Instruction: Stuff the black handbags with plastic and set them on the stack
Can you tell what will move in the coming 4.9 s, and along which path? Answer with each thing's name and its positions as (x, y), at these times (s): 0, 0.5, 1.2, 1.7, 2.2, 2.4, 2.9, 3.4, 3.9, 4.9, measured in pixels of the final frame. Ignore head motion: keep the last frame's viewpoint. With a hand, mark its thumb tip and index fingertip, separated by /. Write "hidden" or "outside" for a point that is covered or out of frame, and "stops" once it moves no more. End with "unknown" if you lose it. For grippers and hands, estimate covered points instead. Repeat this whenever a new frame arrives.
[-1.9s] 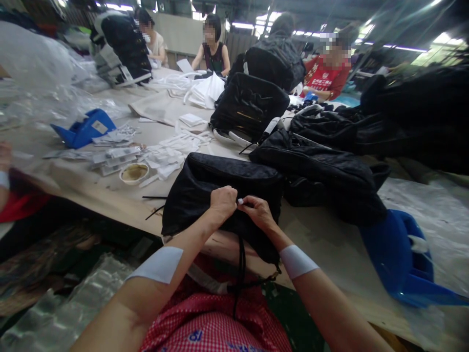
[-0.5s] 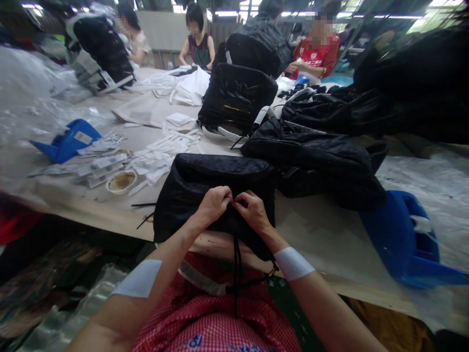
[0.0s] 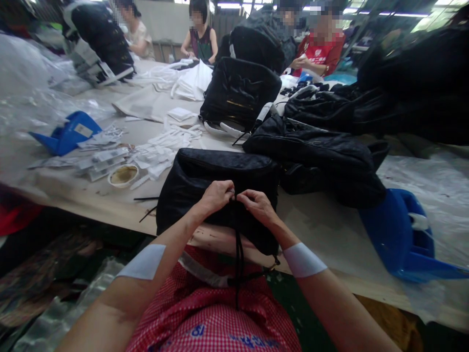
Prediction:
left hand: (231, 193)/(234, 196) (229, 193)/(233, 195) (230, 194)/(235, 196) (234, 197)/(233, 201) (234, 197)/(234, 200) (233, 196)/(234, 200) (229, 197)/(236, 195) (216, 209)/(233, 195) (212, 223)/(229, 221) (218, 201)/(228, 201)
right hand: (238, 196)/(237, 200) (233, 205)/(237, 202) (234, 203)/(237, 201) (239, 199)/(237, 201) (237, 202)/(233, 203) (240, 196)/(238, 199) (233, 201)/(235, 200) (259, 208)/(252, 200) (261, 216)/(256, 214) (242, 200)/(241, 199)

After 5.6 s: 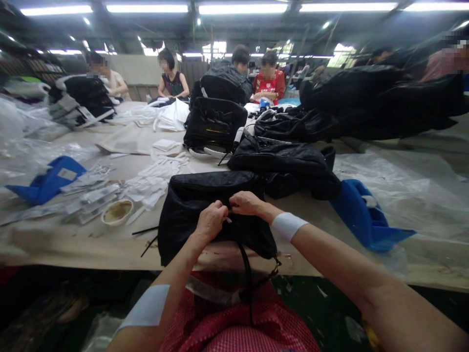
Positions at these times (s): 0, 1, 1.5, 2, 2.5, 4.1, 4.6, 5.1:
black handbag with wrapped strap: (213, 210) (212, 211) (215, 214) (224, 213) (232, 213) (219, 209) (223, 209) (223, 211)
left hand: (223, 215)/(226, 216) (217, 232)/(222, 224) (180, 246)/(171, 225) unknown
right hand: (233, 208)/(232, 209) (253, 233)/(244, 227) (258, 213)/(254, 206) unknown

